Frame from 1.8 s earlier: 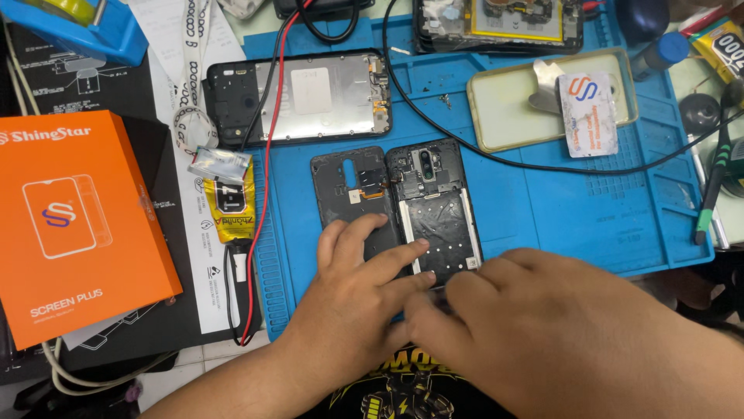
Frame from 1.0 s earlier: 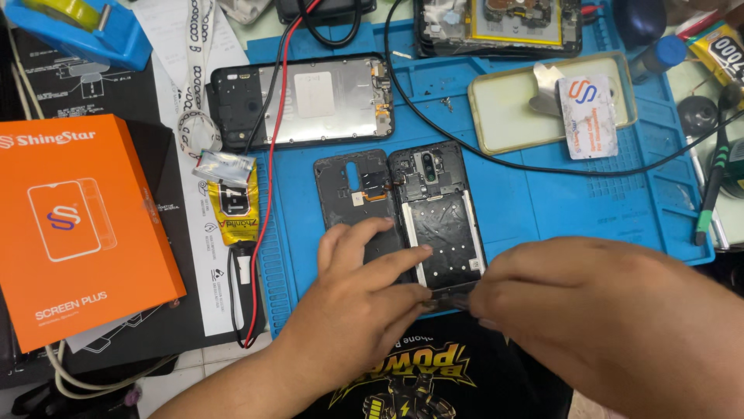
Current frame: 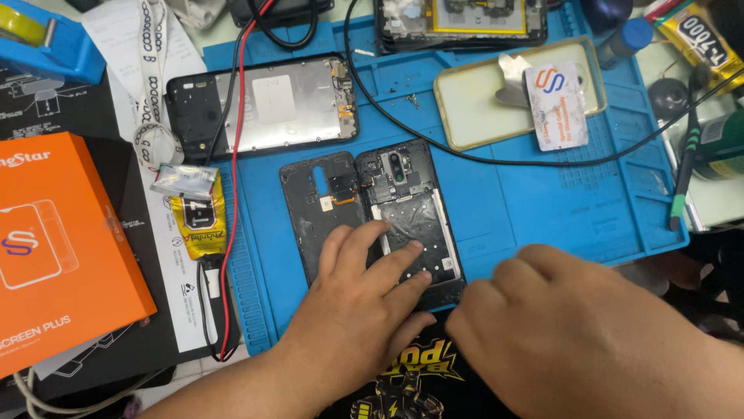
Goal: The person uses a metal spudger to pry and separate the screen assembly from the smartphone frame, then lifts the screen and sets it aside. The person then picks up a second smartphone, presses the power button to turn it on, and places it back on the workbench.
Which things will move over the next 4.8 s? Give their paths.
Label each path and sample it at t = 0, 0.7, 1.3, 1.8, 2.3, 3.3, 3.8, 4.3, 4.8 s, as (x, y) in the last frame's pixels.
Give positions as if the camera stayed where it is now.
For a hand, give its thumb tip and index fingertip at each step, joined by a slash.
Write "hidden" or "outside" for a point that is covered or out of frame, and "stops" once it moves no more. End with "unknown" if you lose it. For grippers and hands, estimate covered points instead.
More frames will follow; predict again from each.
silver precision screwdriver: hidden hidden (504, 283) (501, 292) (497, 296) (488, 305) (508, 290) (514, 277) (507, 284)
left hand: (426, 325)/(423, 277) (426, 324)/(421, 278) (387, 282)/(381, 267) (412, 307)/(401, 256) (433, 320)/(426, 269) (430, 320)/(423, 269) (427, 302)/(430, 281) (361, 270)/(361, 229) (438, 317)/(433, 265)
right hand: (511, 362)/(513, 335) (511, 364)/(464, 304) (546, 313)/(535, 293) (538, 320)/(529, 301) (531, 357)/(523, 318) (536, 365)/(469, 317) (549, 310)/(545, 289) (545, 300)/(540, 282) (522, 343)/(528, 321)

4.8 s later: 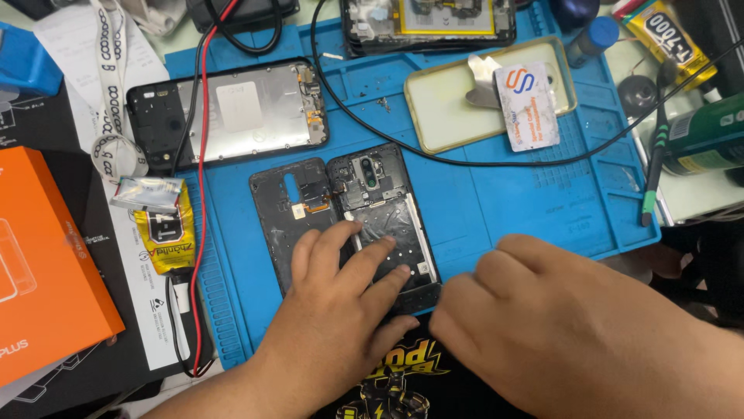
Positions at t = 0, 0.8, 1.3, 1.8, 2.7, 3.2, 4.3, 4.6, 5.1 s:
black smartphone with exposed back: (385, 228) (380, 233) (382, 233) (375, 232) (382, 228) (384, 235) (365, 238) (370, 236) (392, 251)
dark phone back cover: (296, 227) (296, 227) (296, 227) (296, 227) (296, 227) (296, 227) (272, 246) (287, 229) (303, 234)
silver precision screwdriver: (482, 289) (472, 299) (498, 294) (524, 288) (553, 233) (528, 132) (493, 124) stops
left hand: (409, 326)/(403, 273) (404, 336)/(400, 277) (412, 338)/(399, 277) (416, 326)/(407, 282) (455, 313)/(460, 298) (291, 274)/(292, 267) (300, 262)/(273, 245) (315, 259)/(286, 243) (324, 259)/(295, 246)
right hand: (493, 349)/(498, 327) (517, 347)/(436, 304) (500, 343)/(460, 280) (543, 305)/(544, 283) (565, 250)/(574, 229) (541, 143)/(555, 126) (328, 206)/(316, 181) (325, 202)/(322, 179) (338, 199)/(338, 178)

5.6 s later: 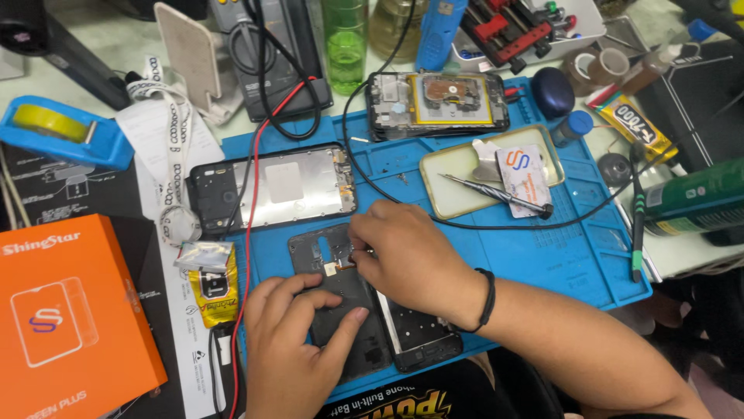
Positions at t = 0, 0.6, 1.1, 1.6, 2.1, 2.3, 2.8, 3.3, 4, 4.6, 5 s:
black smartphone with exposed back: (409, 317) (405, 297) (402, 299) (406, 292) (411, 288) stops
dark phone back cover: (341, 293) (322, 296) (315, 306) (316, 306) (321, 306) (322, 306) (324, 309) (319, 308) (317, 309) (320, 314) (307, 314)
crumpled yellow glue tube: (214, 289) (214, 289) (214, 289) (214, 289) (214, 289) (214, 289) (214, 289) (214, 289) (214, 289) (214, 289) (175, 278)
red and black multimeter leads: (248, 244) (248, 244) (248, 244) (248, 244) (248, 244) (248, 244) (248, 244) (248, 244) (248, 244) (248, 244) (212, 237)
small silver plastic packet: (203, 256) (203, 256) (203, 256) (203, 256) (203, 256) (203, 256) (203, 256) (203, 256) (203, 256) (203, 256) (171, 247)
left hand: (358, 316)/(332, 304) (346, 319)/(319, 308) (330, 320)/(300, 289) (337, 324)/(290, 270) (343, 324)/(295, 268) (342, 325)/(296, 267) (356, 387)/(290, 293) (332, 393)/(284, 310) (321, 393)/(282, 334) (309, 406)/(244, 339) (229, 380)/(146, 329)
right hand: (358, 256)/(363, 247) (355, 248)/(343, 237) (339, 263)/(336, 253) (365, 256)/(352, 246) (358, 257)/(350, 252) (354, 258)/(347, 253) (337, 232)/(331, 223) (320, 247)/(331, 238) (331, 247)/(329, 232) (331, 243)/(325, 234) (318, 235)/(314, 232)

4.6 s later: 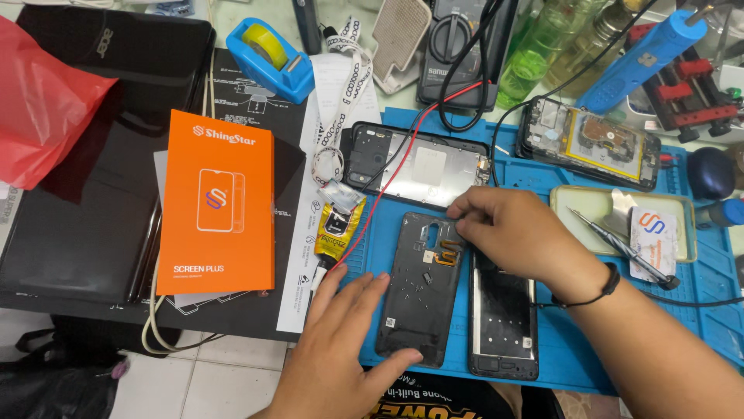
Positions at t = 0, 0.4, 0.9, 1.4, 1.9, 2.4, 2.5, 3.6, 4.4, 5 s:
black smartphone with exposed back: (503, 303) (503, 303) (503, 303) (503, 303) (493, 293) (520, 336) (527, 363) (472, 272) (491, 281) (493, 281)
dark phone back cover: (421, 287) (411, 282) (356, 284) stops
crumpled yellow glue tube: (337, 226) (317, 206) (313, 197) stops
red and black multimeter leads: (373, 209) (357, 185) (347, 180) (340, 185) (368, 199) stops
small silver plastic packet: (342, 196) (326, 179) (320, 165) stops
left hand: (414, 358)/(378, 277) (367, 304)/(312, 234) (296, 261)/(299, 221) (314, 271)/(318, 249) (385, 329)/(377, 301) (527, 362)/(551, 324) (541, 373)/(557, 334) (541, 323)/(507, 259) (554, 336)/(519, 263) (569, 341)/(524, 276)
right hand: (465, 229)/(458, 220) (460, 217)/(452, 213) (403, 219)/(401, 219) (459, 223)/(463, 213) (478, 326)/(545, 265) (550, 386)/(530, 307) (585, 385)/(539, 322) (546, 372)/(547, 345) (552, 373)/(552, 356) (563, 364)/(575, 345)

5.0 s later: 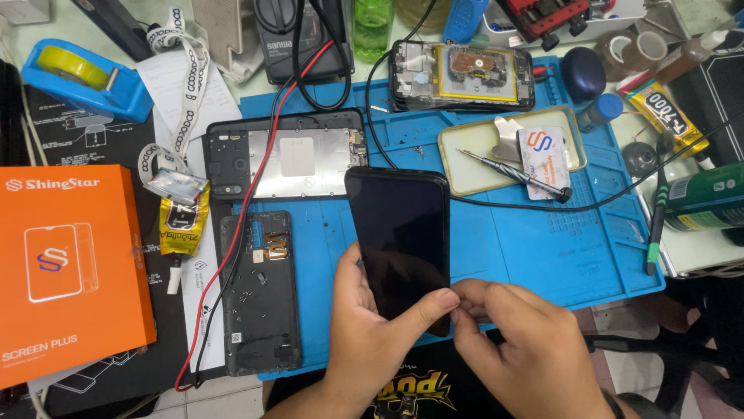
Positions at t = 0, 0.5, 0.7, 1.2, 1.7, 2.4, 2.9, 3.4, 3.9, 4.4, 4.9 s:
black smartphone with exposed back: (402, 247) (403, 240) (404, 241) (409, 244) (416, 248) (410, 252) (325, 264) (307, 261) (98, 330) (121, 388) (183, 367)
dark phone back cover: (262, 292) (262, 292) (262, 292) (262, 292) (262, 292) (262, 292) (262, 292) (262, 292) (262, 292) (262, 292) (289, 282)
small SIM card tray: hidden hidden hidden hidden hidden hidden hidden (358, 303) (314, 261) (175, 336) (249, 289)
left hand: (447, 297)/(401, 241) (442, 284)/(409, 232) (439, 285)/(405, 224) (445, 287)/(403, 230) (457, 289)/(406, 244) (423, 288)/(389, 241) (346, 283)/(321, 247) (328, 277)/(301, 243) (147, 360)/(97, 315) (158, 412)/(122, 366) (217, 388)/(180, 337)
right hand: (456, 317)/(462, 295) (456, 308)/(454, 288) (452, 314)/(450, 294) (457, 311)/(459, 291) (463, 296)/(471, 283) (456, 309)/(451, 296) (421, 295)/(394, 286) (422, 288)/(382, 278) (372, 239)/(368, 234) (264, 282)/(285, 269) (307, 299)/(311, 276)

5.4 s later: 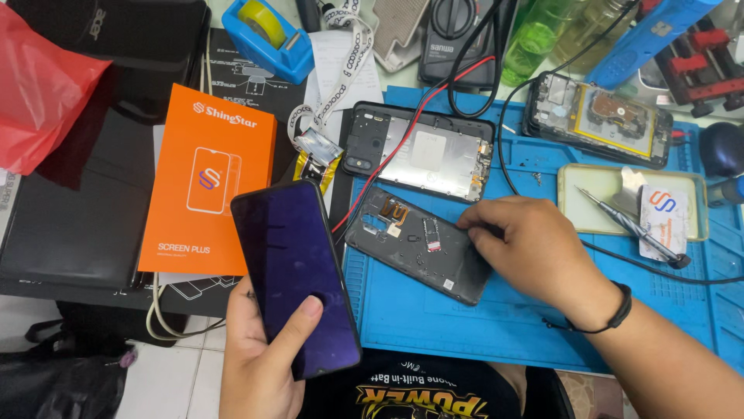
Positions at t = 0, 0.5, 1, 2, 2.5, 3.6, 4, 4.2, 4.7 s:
black smartphone with exposed back: (296, 279) (297, 275) (304, 272) (423, 233) (455, 241) (503, 267) (514, 271) (554, 280) (560, 313)
dark phone back cover: (420, 244) (422, 266) (436, 240) (538, 225) stops
left hand: (313, 306)/(286, 261) (315, 300)/(287, 255) (323, 297)/(293, 253) (455, 280)/(411, 223) (492, 294)/(451, 235) (534, 316)/(497, 253) (549, 315)/(512, 247) (560, 351)/(540, 268) outside
right hand: (475, 236)/(466, 224) (481, 254)/(477, 235) (482, 297)/(492, 237) (494, 322)/(482, 288) (506, 353)/(513, 305) (535, 356)/(555, 307) (549, 374)/(557, 318) (583, 369)/(572, 323) (583, 368)/(583, 328)

